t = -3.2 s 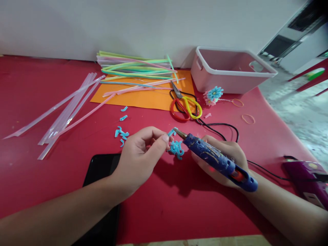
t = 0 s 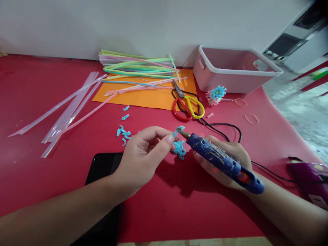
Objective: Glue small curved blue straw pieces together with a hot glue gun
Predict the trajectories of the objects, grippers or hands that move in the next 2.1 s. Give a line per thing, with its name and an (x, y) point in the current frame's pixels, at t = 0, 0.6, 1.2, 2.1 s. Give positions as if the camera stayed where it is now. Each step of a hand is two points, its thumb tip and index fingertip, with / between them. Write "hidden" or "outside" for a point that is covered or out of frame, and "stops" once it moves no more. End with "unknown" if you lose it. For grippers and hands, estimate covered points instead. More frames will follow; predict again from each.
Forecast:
right hand: (199, 162)/(201, 157) (202, 161)/(205, 164) (202, 161)/(204, 162) (201, 161)/(202, 164)

